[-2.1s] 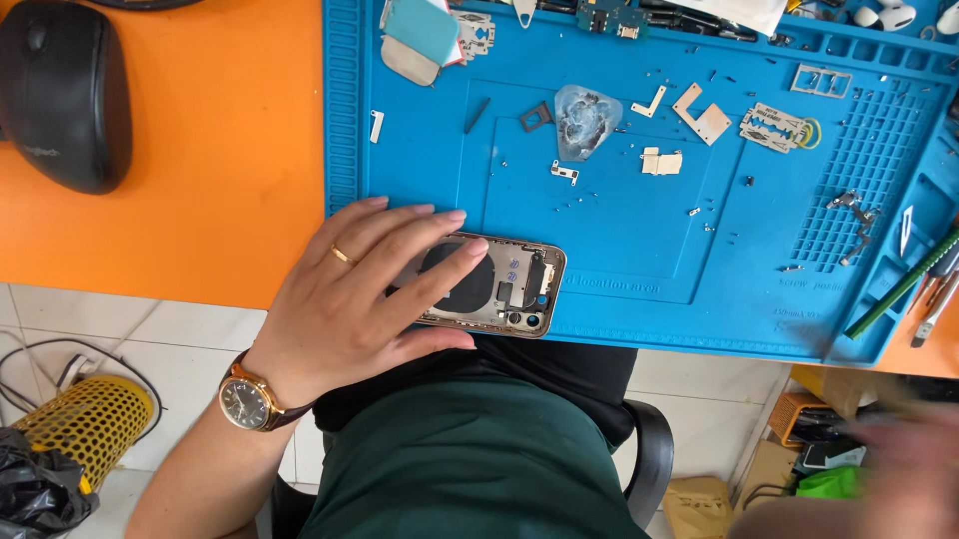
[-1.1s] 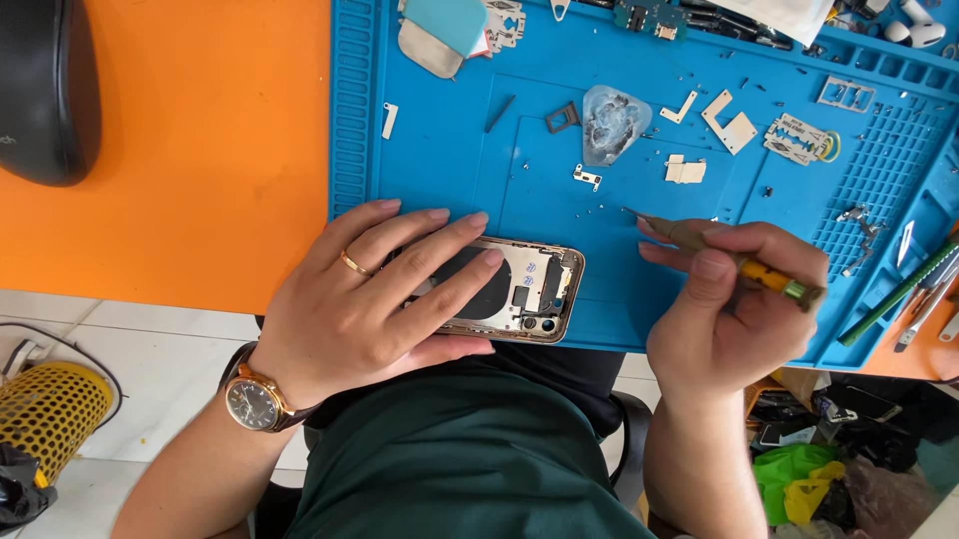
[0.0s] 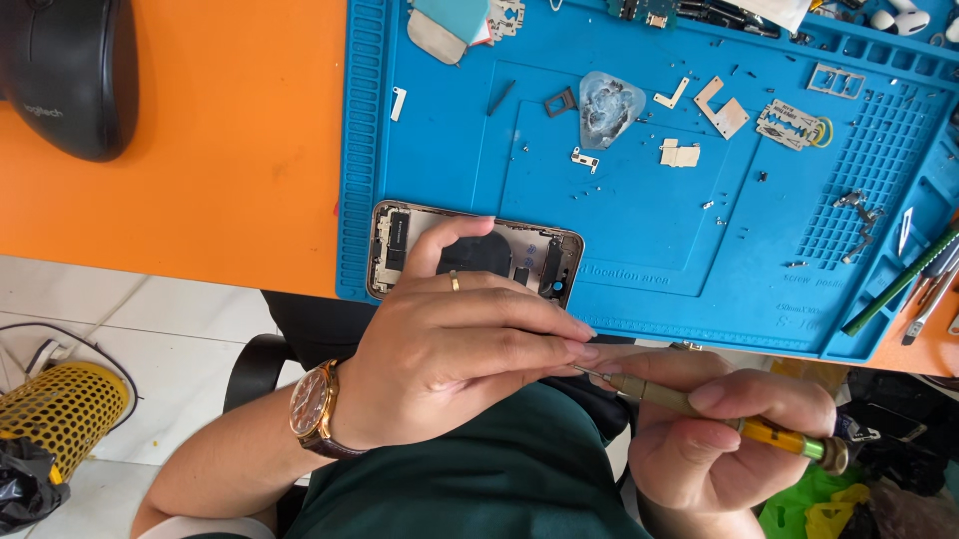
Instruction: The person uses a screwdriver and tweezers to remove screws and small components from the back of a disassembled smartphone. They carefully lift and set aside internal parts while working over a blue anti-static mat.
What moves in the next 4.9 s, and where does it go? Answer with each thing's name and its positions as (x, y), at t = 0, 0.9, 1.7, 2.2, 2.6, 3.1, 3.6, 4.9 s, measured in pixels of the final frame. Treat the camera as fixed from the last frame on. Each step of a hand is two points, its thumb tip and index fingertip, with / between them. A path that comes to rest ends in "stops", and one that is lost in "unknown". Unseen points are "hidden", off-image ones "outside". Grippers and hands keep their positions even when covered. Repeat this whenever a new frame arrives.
opened gold smartphone housing: (477, 256) (482, 301) (492, 301) stops
yellow and olive precision screwdriver: (716, 416) (713, 331) (636, 336) (630, 337) (626, 341) (619, 344) (621, 339) (672, 284)
left hand: (568, 368)/(581, 352) (478, 357)/(475, 258) (475, 355)/(464, 251) stops
right hand: (719, 422)/(733, 406) (689, 331)/(689, 311) (621, 343)/(631, 326) (613, 343)/(621, 329) (606, 345)/(614, 329) (606, 337)/(605, 323) (611, 338)/(612, 325) (664, 283)/(661, 269)

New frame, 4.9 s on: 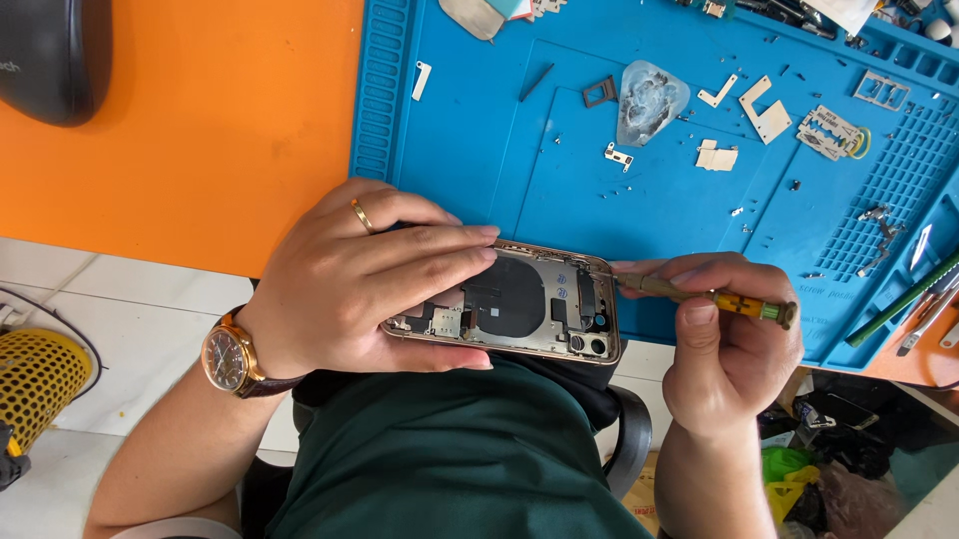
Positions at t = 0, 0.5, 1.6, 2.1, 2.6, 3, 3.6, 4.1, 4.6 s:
opened gold smartphone housing: (501, 296) (501, 296) (503, 296) (499, 296) (493, 308) stops
yellow and olive precision screwdriver: (704, 298) (708, 296) (675, 340) (641, 349) (650, 336) (642, 337) (645, 330) (653, 335) (653, 333)
left hand: (495, 367)/(484, 259) (494, 365)/(485, 258) (494, 364)/(487, 252) (495, 365)/(488, 250) (501, 378)/(487, 274) (496, 380)/(478, 284) stops
right hand: (699, 299)/(690, 280) (701, 298)/(694, 281) (654, 337)/(662, 316) (622, 336)/(625, 330) (628, 332)/(634, 323) (624, 322)/(628, 313) (618, 318)/(633, 290) (646, 330)/(638, 285) (643, 324)/(638, 287)

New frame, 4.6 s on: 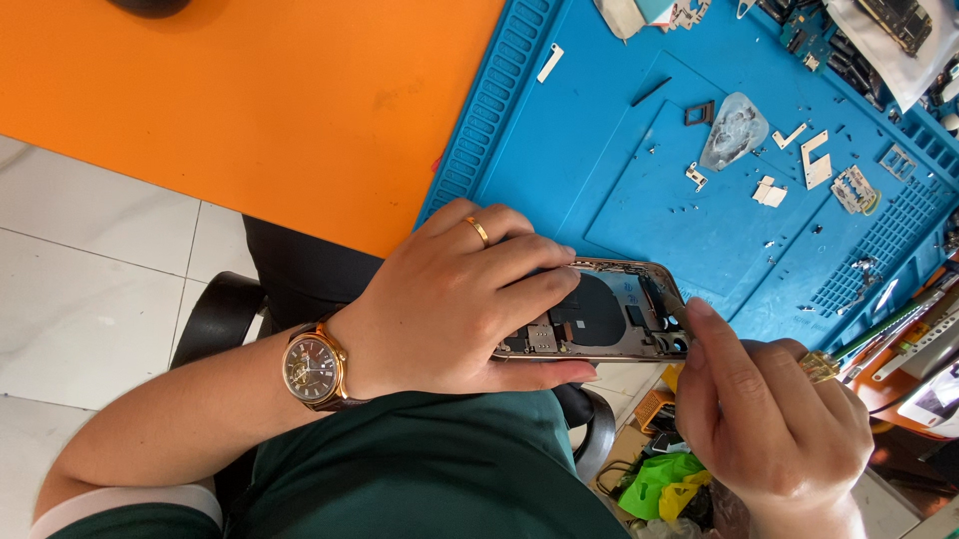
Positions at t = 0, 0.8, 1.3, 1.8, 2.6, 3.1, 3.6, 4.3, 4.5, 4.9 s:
opened gold smartphone housing: (580, 310) (582, 308) (583, 309) (578, 310) (586, 309) (586, 311) (604, 319) (590, 319) (583, 317) (574, 315)
yellow and olive precision screwdriver: (707, 352) (708, 352) (711, 352) (706, 357) (713, 364) (709, 376) (728, 385) (712, 375) (716, 368) (737, 364)
left hand: (587, 379)/(570, 279) (591, 382)/(571, 277) (591, 379)/(573, 276) (591, 381)/(571, 279) (593, 380)/(578, 274) (581, 387)/(596, 291) (572, 379)/(617, 300) (559, 378)/(608, 309) (552, 376)/(596, 308) (550, 367)/(588, 306)
right hand: (697, 342)/(698, 307) (701, 344)/(700, 310) (687, 339)/(694, 299) (669, 356)/(696, 296) (690, 350)/(717, 281) (690, 343)/(701, 281) (693, 350)/(717, 282) (689, 349)/(710, 295) (694, 345)/(710, 298) (728, 352)/(732, 308)

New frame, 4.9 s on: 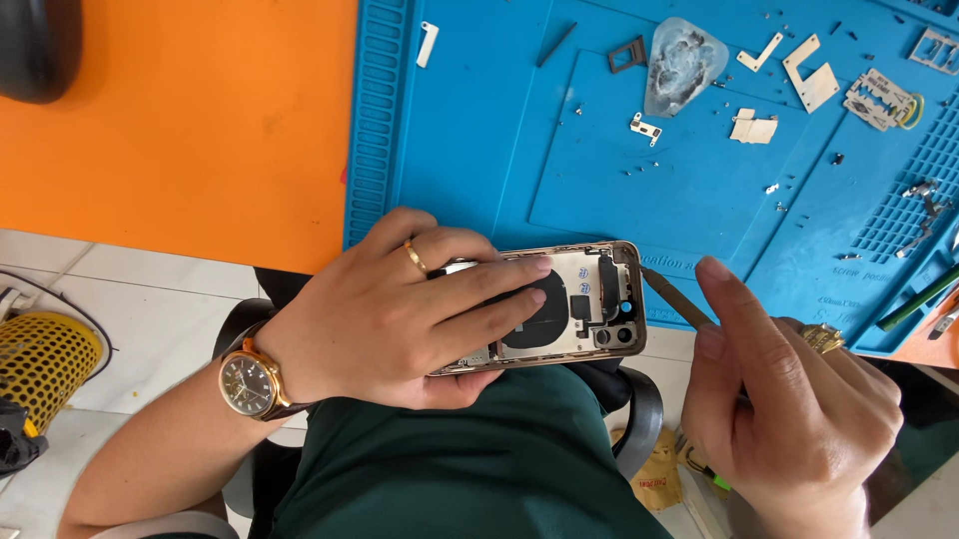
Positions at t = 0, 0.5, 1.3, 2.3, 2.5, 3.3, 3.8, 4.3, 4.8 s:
yellow and olive precision screwdriver: (722, 338) (733, 334) (723, 343) (676, 339) stops
left hand: (504, 364)/(533, 296) (512, 366)/(532, 296) (521, 382)/(549, 296) (515, 377)/(527, 303) (509, 377)/(521, 303) (509, 376)/(525, 300) stops
right hand: (712, 326)/(711, 275) (720, 324)/(722, 284) (705, 320)/(684, 302) (660, 334)/(664, 278) (667, 337)/(691, 268) (664, 328)/(690, 253) (662, 321)/(693, 247) (678, 320)/(691, 243) (675, 308)/(686, 245)

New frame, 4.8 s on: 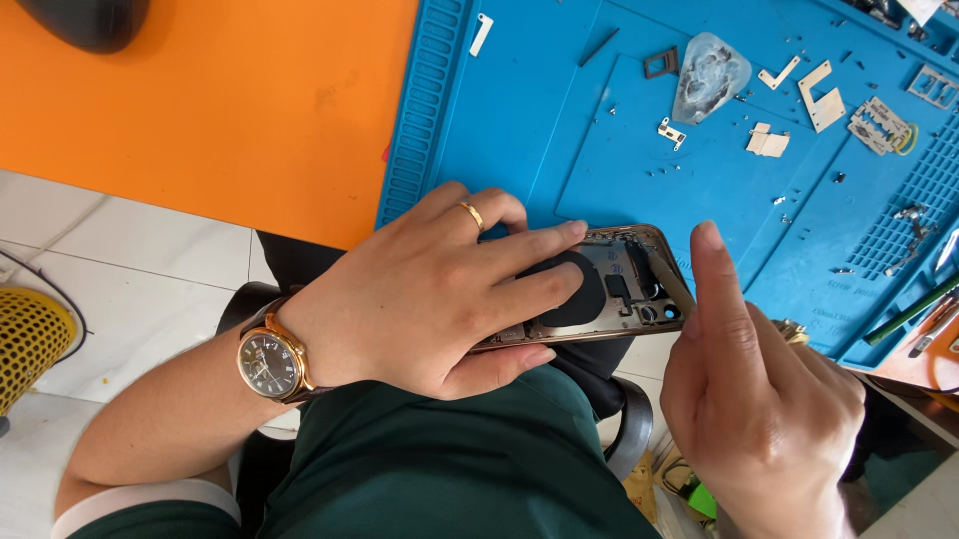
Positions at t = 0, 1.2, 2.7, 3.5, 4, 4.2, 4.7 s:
yellow and olive precision screwdriver: (701, 329) (696, 325) (711, 334) (721, 330) (799, 363) (819, 374) (794, 276)
right hand: (696, 306)/(713, 244) (693, 304)/(734, 231) (690, 311)/(750, 230) (705, 312)/(745, 240) (767, 360)/(797, 324) (787, 354)/(810, 327) (771, 279)/(776, 252)

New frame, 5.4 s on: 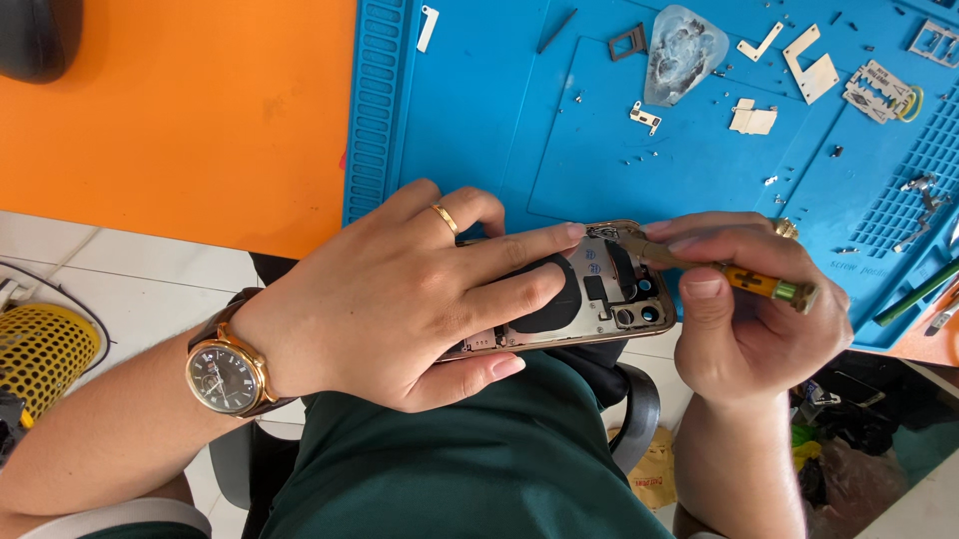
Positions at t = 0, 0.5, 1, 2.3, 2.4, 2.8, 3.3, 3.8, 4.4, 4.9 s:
yellow and olive precision screwdriver: (716, 274) (717, 274) (708, 305) (799, 205) (799, 203) (803, 204) (805, 192) (810, 196) (809, 187) (718, 298)
right hand: (700, 267)/(693, 252) (698, 269)/(693, 253) (689, 292)/(689, 268) (798, 197)/(776, 181) (798, 194)/(771, 179) (808, 191)/(781, 182) (809, 176)/(801, 172) (828, 175)/(805, 176) (827, 162)/(809, 171) (713, 315)/(708, 279)

